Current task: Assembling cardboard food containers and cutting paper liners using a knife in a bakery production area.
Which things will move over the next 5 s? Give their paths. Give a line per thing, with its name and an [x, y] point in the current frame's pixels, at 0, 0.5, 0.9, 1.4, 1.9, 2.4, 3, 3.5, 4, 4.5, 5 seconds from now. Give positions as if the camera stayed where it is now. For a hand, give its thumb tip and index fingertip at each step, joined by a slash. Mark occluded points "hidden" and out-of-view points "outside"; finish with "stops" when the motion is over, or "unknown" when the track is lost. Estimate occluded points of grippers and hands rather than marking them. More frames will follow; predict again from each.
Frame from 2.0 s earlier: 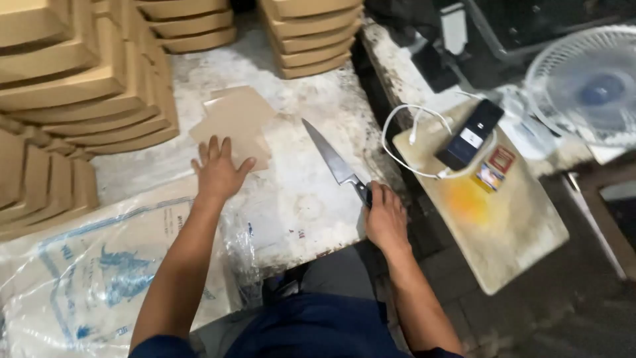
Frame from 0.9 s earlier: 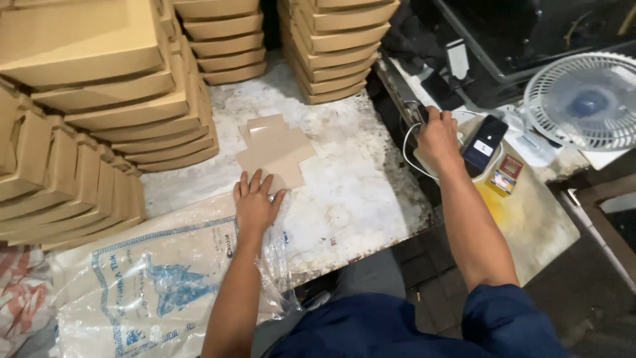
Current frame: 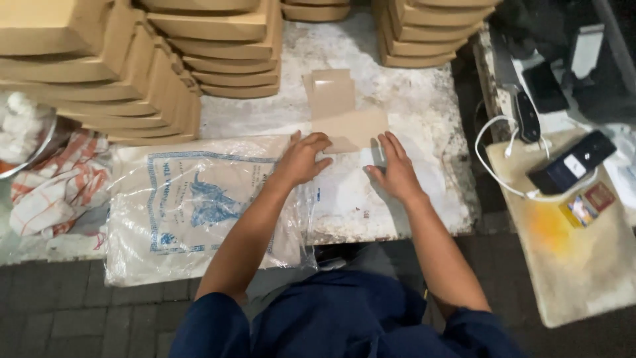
brown cardboard food box: [48, 22] [48, 22] [65, 33] [386, 190] [384, 197] [351, 194] [314, 170] [365, 168] [358, 143] stops
brown paper liner: [350, 130] [350, 130] [350, 130] [350, 130] [350, 130] [350, 130] [383, 136] [435, 165] [370, 187] [354, 181] [356, 189]
left hand: [329, 160]/[330, 145] [129, 54]/outside [142, 75]/[92, 30] [408, 228]/[403, 192] [350, 192]/[356, 156] [298, 165]/[303, 159] [277, 127]/[284, 116] [361, 125]/[363, 112] [336, 190]/[325, 165] [330, 195]/[303, 171] [331, 200]/[313, 184]
right hand: [369, 167]/[380, 137] [374, 164]/[375, 149] [382, 160]/[386, 147] [378, 226]/[416, 169] [401, 208]/[410, 171] [421, 189]/[400, 189] [391, 166]/[398, 155] [475, 193]/[468, 180] [390, 190]/[395, 182] [385, 178]/[389, 169] [384, 202]/[393, 187]

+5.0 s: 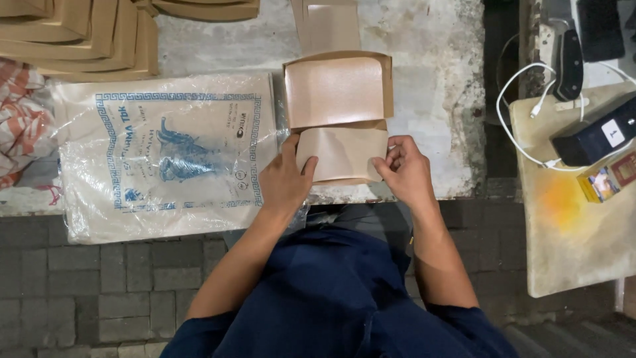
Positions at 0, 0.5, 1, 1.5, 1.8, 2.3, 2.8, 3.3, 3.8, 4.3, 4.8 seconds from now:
brown cardboard food box: [338, 119] [338, 119] [338, 119] [338, 119] [338, 119] [338, 119] [338, 119] [338, 119] [350, 118] [409, 117] [397, 135]
brown paper liner: [342, 154] [336, 152] [338, 152] [340, 151] [337, 153] [337, 151] [341, 152] [340, 155] [342, 155] [373, 150] hidden
left hand: [316, 159]/[295, 139] [310, 167]/[309, 150] [310, 174]/[305, 157] [292, 160]/[300, 137] [288, 161]/[299, 140] [300, 167]/[296, 134] [294, 152]/[293, 140] [295, 158]/[290, 150] [314, 108]/[287, 92] [320, 154]/[320, 121] [338, 175]/[332, 153]
right hand: [377, 162]/[389, 145] [374, 159]/[382, 152] [384, 158]/[391, 147] [369, 171]/[372, 136] [378, 168]/[373, 137] [378, 173]/[375, 134] [379, 174]/[378, 137] [379, 176]/[379, 140] [383, 164]/[406, 136] [415, 173]/[436, 139] [354, 180]/[391, 138]

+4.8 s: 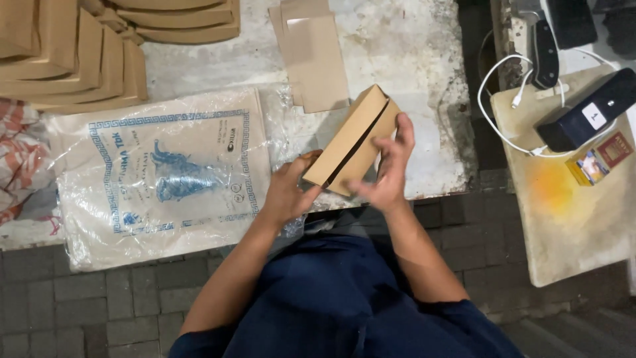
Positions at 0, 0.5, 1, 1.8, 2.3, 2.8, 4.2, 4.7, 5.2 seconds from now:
brown cardboard food box: [354, 141] [346, 138] [347, 142] [347, 137] [371, 94] [422, 10] [432, 23] stops
brown cardboard food box: hidden hidden hidden outside outside outside [345, 160] [359, 198] [409, 146]
left hand: [329, 182]/[321, 161] [331, 186]/[315, 171] [335, 192]/[322, 169] [329, 185]/[334, 155] [336, 167]/[361, 152] [272, 187]/[266, 165] [335, 192]/[332, 167] [322, 143]/[328, 147] [325, 123]/[321, 89]
right hand: [344, 186]/[376, 141] [334, 186]/[342, 165] [331, 189]/[339, 167] [364, 180]/[391, 143] [382, 118]/[414, 104] [421, 19]/[452, 40] [341, 189]/[383, 127] [432, 195]/[426, 157] [468, 180]/[442, 147]

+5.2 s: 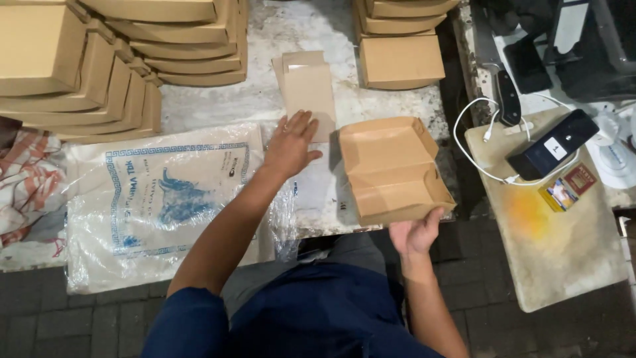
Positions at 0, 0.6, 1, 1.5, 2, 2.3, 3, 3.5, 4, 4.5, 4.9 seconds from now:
brown cardboard food box: [395, 171] [379, 160] [376, 154] [375, 154] [373, 157] [373, 157] [373, 157] [373, 157] [373, 157] [373, 157] [367, 155]
brown paper liner: [309, 99] [304, 104] [365, 153] [363, 193] [374, 184] [372, 185] [372, 186] [371, 187] [370, 189] [369, 190] [364, 189]
left hand: [319, 152]/[317, 123] [310, 141]/[308, 144] [344, 186]/[344, 186] [349, 201]/[346, 197] [345, 204]/[340, 197] [343, 205]/[337, 199] [338, 187]/[338, 188] [333, 189]/[339, 182] [330, 191]/[336, 187] [331, 194]/[333, 190] [343, 160]/[336, 151]
right hand: [449, 203]/[425, 174] [410, 211]/[432, 192] [409, 209]/[418, 199] [403, 219]/[417, 199] [405, 195]/[412, 204] [406, 199]/[416, 196] [401, 201]/[397, 177] [400, 205]/[405, 172] [398, 206]/[399, 169] [396, 205]/[398, 175] [397, 193]/[413, 166]

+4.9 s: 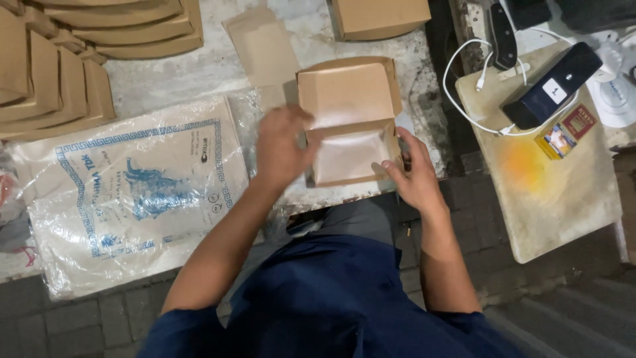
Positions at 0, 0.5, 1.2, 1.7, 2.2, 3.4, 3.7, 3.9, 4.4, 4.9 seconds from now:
brown cardboard food box: [350, 121] [346, 126] [342, 139] [338, 135] [339, 129] outside outside stops
brown cardboard food box: [13, 58] [13, 58] [13, 58] [13, 58] [13, 58] [13, 58] [13, 58] outside outside [344, 155]
left hand: [323, 130]/[314, 120] [305, 136]/[294, 96] [325, 185]/[313, 163] [324, 185]/[307, 156] [342, 189]/[306, 139] [336, 47]/[352, 3] outside outside outside [343, 190]/[336, 160]
right hand: [385, 159]/[400, 128] [396, 176]/[413, 143] [331, 186]/[343, 160] [325, 177]/[331, 159] [363, 198]/[348, 134] [388, 165]/[388, 155] [389, 162]/[386, 157] [388, 158]/[386, 155] [357, 181]/[366, 156] [352, 187]/[384, 123]

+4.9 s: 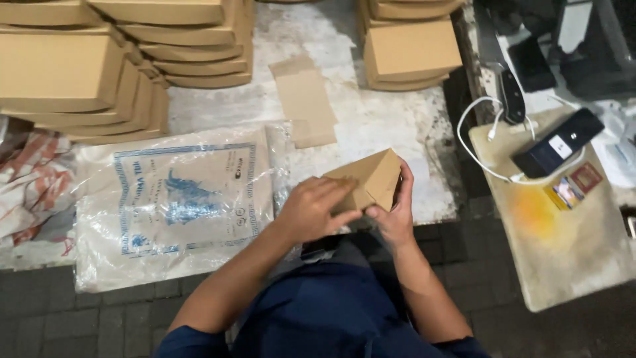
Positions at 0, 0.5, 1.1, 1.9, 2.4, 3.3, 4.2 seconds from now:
brown cardboard food box: [364, 183] [361, 223] [398, 170] [388, 154] [367, 147] stops
brown paper liner: [305, 102] [305, 102] [306, 100] [311, 106] [373, 185] [362, 188] [363, 190]
left hand: [361, 213]/[357, 185] [342, 155]/[345, 168] [310, 146]/[307, 121] [300, 114]/[302, 98] [342, 187]/[338, 169] [332, 185]/[339, 181] [330, 201]/[330, 192]
right hand: [368, 213]/[401, 159] [409, 233]/[400, 181] [428, 224]/[445, 183] [410, 213]/[411, 203] [397, 217]/[397, 203] [388, 203]/[400, 211] [379, 205]/[389, 178]

